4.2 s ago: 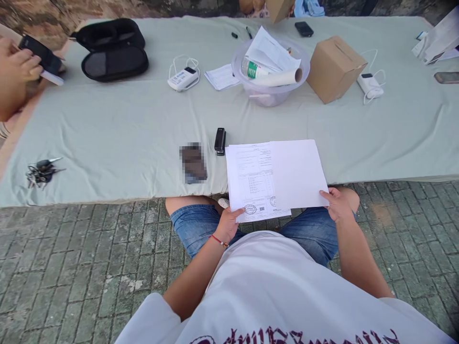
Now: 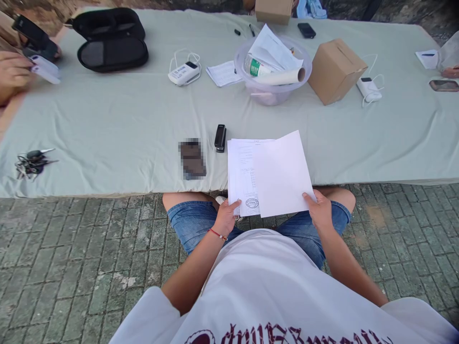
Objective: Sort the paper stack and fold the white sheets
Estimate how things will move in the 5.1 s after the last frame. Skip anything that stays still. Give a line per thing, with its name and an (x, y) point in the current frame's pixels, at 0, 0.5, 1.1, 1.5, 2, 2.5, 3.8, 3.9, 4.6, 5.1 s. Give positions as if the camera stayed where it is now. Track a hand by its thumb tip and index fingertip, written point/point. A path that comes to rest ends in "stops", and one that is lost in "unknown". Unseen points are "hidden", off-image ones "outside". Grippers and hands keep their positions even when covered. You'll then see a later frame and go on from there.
stack of printed papers: (247, 178) (251, 176) (255, 177) (255, 178) (255, 182) (252, 182) (257, 183) (257, 183) (261, 184) (260, 187)
blank white sheet: (284, 177) (268, 183) (308, 172) (302, 171) (299, 177) hidden hidden hidden (263, 188) (262, 192)
left hand: (243, 200)/(240, 195) (239, 198)/(239, 198) (241, 200)/(241, 197) (243, 200)/(241, 196) (248, 207)/(243, 198) (244, 201)/(242, 197) (242, 199)/(241, 196) (242, 199)/(241, 196) (240, 198)/(242, 194) (247, 206)/(247, 201)
right hand: (305, 194)/(304, 191) (288, 198)/(286, 195) (322, 191)/(323, 187) (314, 190)/(314, 185) (285, 203)/(285, 199) (291, 198)/(294, 191) (289, 199)/(288, 194) (292, 198)/(292, 193) (282, 202)/(281, 194) (289, 192)/(285, 193)

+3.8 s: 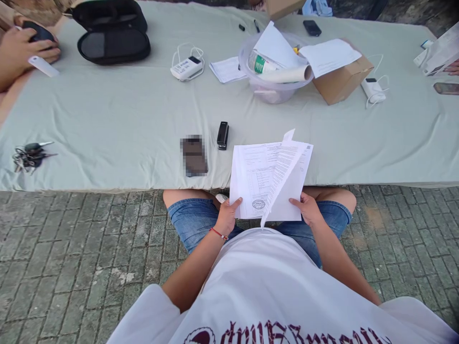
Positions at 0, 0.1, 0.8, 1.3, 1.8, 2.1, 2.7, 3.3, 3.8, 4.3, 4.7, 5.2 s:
stack of printed papers: (258, 182) (259, 182) (263, 183) (262, 186) (259, 188) (259, 190) (282, 130) (271, 155) (278, 122) (263, 193) (269, 195) (274, 201)
left hand: (243, 198)/(242, 195) (243, 198)/(242, 195) (242, 197)/(243, 192) (248, 205)/(248, 200) (246, 191)/(248, 188) (241, 189)/(243, 186) (250, 148)/(248, 124) (254, 155)/(254, 141) (253, 156)/(251, 138) (253, 199)/(258, 198) (254, 191)/(259, 188) (265, 203)/(269, 195)
right hand: (290, 199)/(290, 194) (293, 198)/(294, 193) (284, 201)/(282, 194) (290, 192)/(286, 193) (284, 191)/(279, 188) (279, 195)/(276, 189) (304, 148)/(303, 135) (295, 155)/(291, 146) (312, 129)/(306, 117) (285, 197)/(282, 196) (290, 202)/(283, 199) (279, 154)/(277, 152)

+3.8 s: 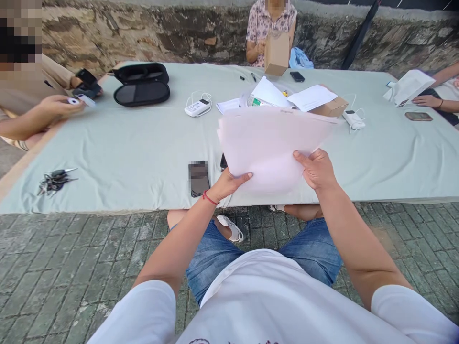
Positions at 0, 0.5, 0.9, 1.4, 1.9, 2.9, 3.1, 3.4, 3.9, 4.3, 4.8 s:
stack of printed papers: (271, 149) (263, 211) (269, 213) (274, 220) (274, 226) (270, 222) (268, 221) (267, 224) (272, 212) (266, 217) (263, 215)
left hand: (252, 176)/(250, 162) (253, 218)/(258, 217) (254, 209)/(259, 206) (265, 221)/(268, 213) (264, 211)/(267, 211) (258, 183)/(263, 189) (255, 180)/(260, 189) (254, 180)/(259, 186) (244, 180)/(249, 183) (243, 183)/(246, 176) (244, 180)/(247, 170)
right hand: (299, 154)/(294, 145) (284, 215)/(282, 214) (289, 220)/(283, 217) (276, 175)/(274, 173) (266, 183)/(267, 188) (259, 176)/(259, 181) (258, 175)/(254, 176) (258, 178)/(257, 181) (290, 176)/(281, 173) (280, 209)/(275, 205) (280, 206)/(274, 204)

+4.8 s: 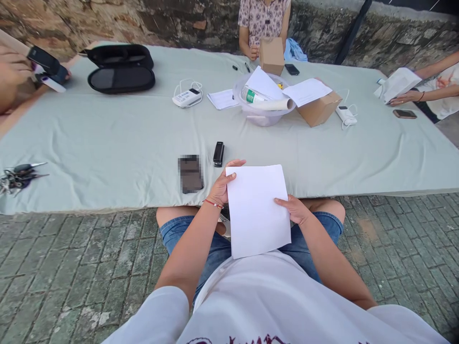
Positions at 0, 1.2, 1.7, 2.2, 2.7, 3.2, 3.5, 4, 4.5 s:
stack of printed papers: (258, 210) (258, 210) (261, 205) (257, 205) (257, 200) (256, 207) (255, 206) (253, 199) (254, 188)
left hand: (239, 175)/(241, 164) (246, 207)/(249, 207) (245, 201)/(250, 204) (232, 190)/(235, 190) (232, 190)/(233, 195) (233, 191)/(235, 194) (234, 191)/(236, 192) (232, 189)/(234, 191) (233, 180)/(236, 183)
right hand: (275, 201)/(269, 199) (273, 202)/(269, 201) (274, 206)/(270, 200) (272, 207)/(268, 201) (274, 200)/(269, 199) (275, 204)/(269, 204) (276, 203)/(270, 205) (283, 191)/(280, 193) (270, 158)/(264, 157)

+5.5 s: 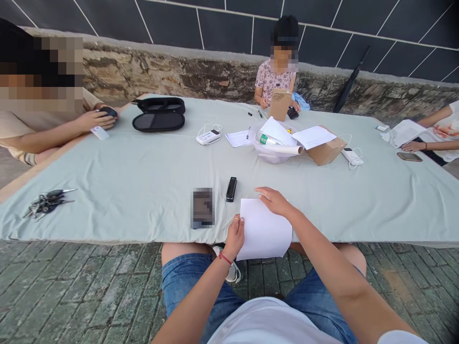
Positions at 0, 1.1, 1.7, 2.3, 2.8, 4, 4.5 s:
stack of printed papers: (265, 227) (267, 240) (267, 248) (267, 246) (267, 254) stops
left hand: (244, 217)/(247, 221) (244, 222)/(247, 223) (246, 254)/(248, 254) (246, 255)/(246, 258) (246, 264)/(246, 261) (250, 248)/(253, 246) (249, 249)/(252, 247)
right hand: (261, 196)/(255, 192) (285, 238)/(280, 238) (289, 251)/(283, 255) (291, 252)/(284, 254) (289, 262)/(282, 255) (289, 263)/(282, 255) (289, 267)/(282, 261)

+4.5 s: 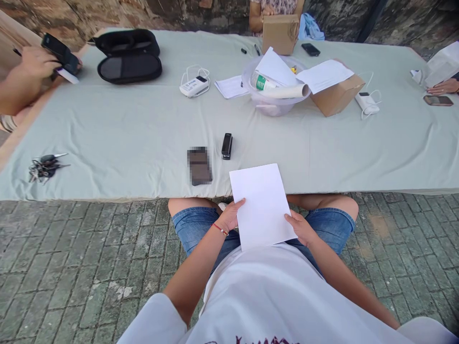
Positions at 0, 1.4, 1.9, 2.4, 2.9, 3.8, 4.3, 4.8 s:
left hand: (247, 201)/(250, 200) (249, 202)/(253, 199) (250, 201)/(253, 199) (250, 202)/(254, 199) (249, 199)/(253, 198) (243, 196)/(250, 197) (236, 190)/(244, 188) (236, 183)/(240, 176)
right hand: (284, 214)/(278, 210) (284, 161)/(280, 166) (288, 168)/(280, 172) (287, 168)/(284, 161) (284, 165)/(281, 169) (278, 198)/(273, 199) (279, 200)/(275, 197) (280, 202)/(276, 198)

